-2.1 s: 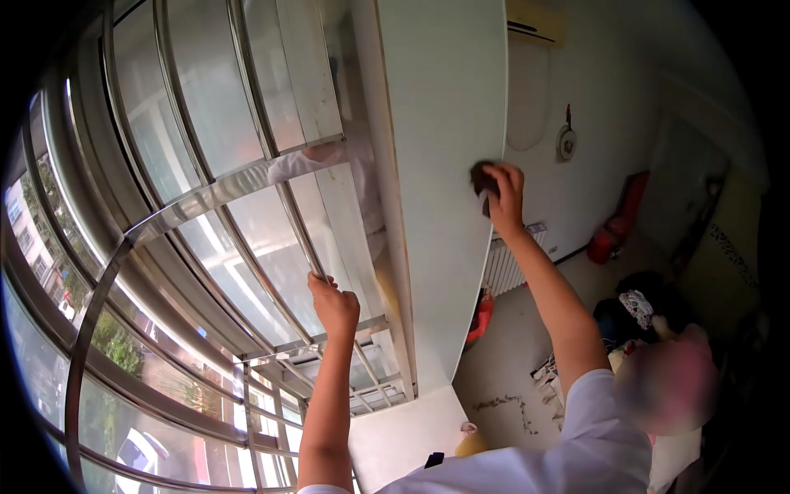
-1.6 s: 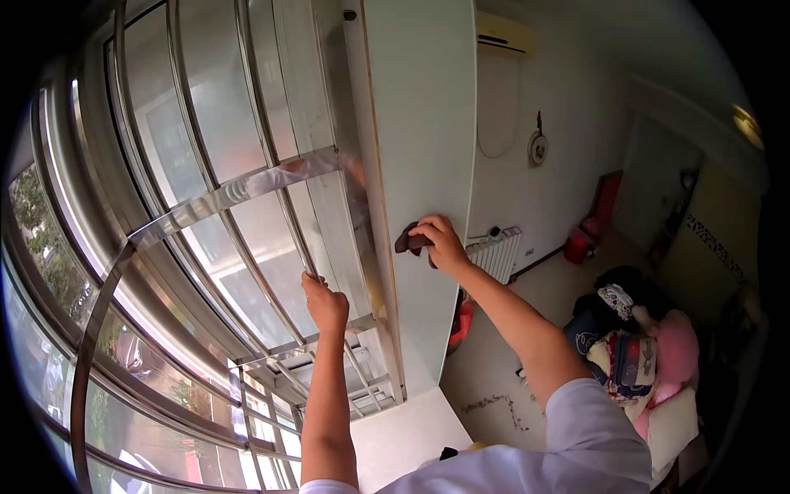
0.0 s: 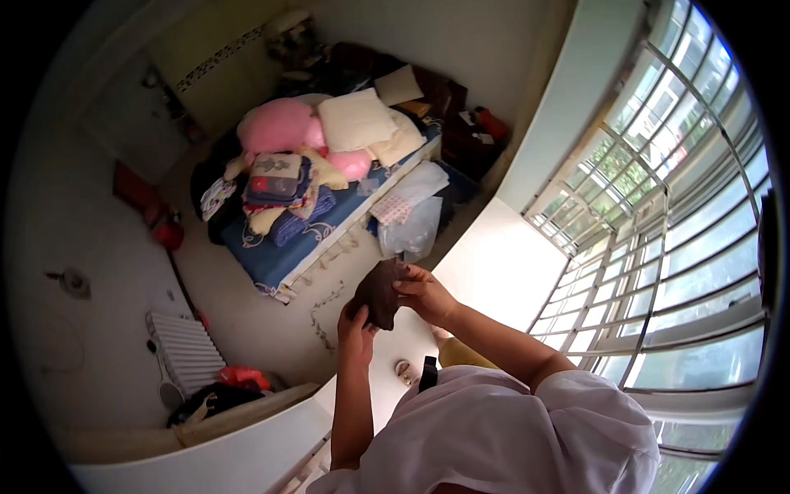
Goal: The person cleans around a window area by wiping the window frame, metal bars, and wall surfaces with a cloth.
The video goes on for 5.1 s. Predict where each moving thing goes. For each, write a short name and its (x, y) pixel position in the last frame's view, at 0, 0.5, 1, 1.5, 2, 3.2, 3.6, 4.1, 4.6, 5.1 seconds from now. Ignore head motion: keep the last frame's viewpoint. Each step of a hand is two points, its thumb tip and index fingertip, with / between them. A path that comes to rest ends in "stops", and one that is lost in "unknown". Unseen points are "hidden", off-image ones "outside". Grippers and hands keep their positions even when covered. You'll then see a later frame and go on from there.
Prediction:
dark brown cloth: (379, 294) (478, 271) (538, 213) (519, 183) (531, 149) (533, 139) (523, 129) (534, 103) (539, 95) (539, 97)
left hand: (364, 305)/(366, 296) (474, 284)/(477, 262) (537, 219)/(538, 212) (517, 182)/(514, 178) (531, 146)/(529, 148) (532, 137)/(526, 136) (523, 129)/(522, 127) (536, 108)/(536, 105) (539, 100)/(541, 96) (541, 98)/(542, 94)
right hand: (397, 283)/(389, 272) (484, 252)/(481, 241) (549, 202)/(546, 192) (597, 134)/(595, 128) (602, 96)/(599, 89) (582, 42)/(580, 42) stops

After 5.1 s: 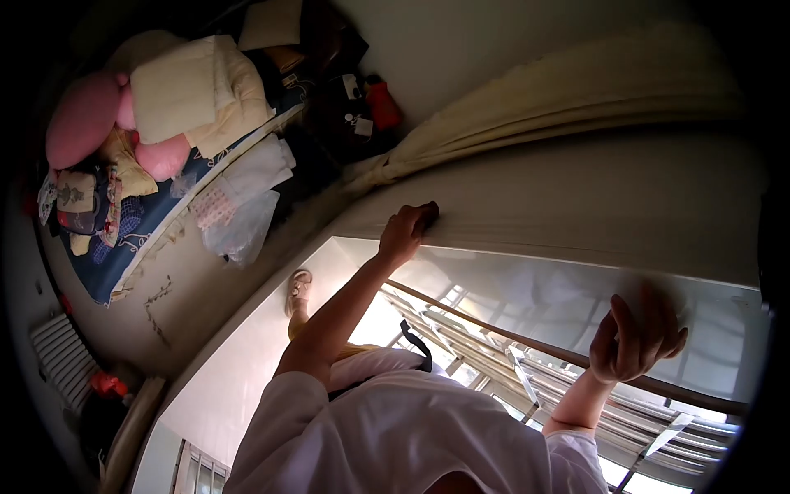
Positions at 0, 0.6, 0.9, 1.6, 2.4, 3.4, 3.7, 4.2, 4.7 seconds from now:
dark brown cloth: (426, 217) (459, 217) (463, 211) (599, 210) (613, 205) (707, 224) (755, 226) hidden hidden
left hand: (428, 223)/(439, 210) (459, 246)/(465, 219) (461, 253)/(464, 225) (574, 231)/(602, 207) (576, 228)/(602, 205) (670, 258)/(704, 230) (744, 231)/(760, 212) unknown

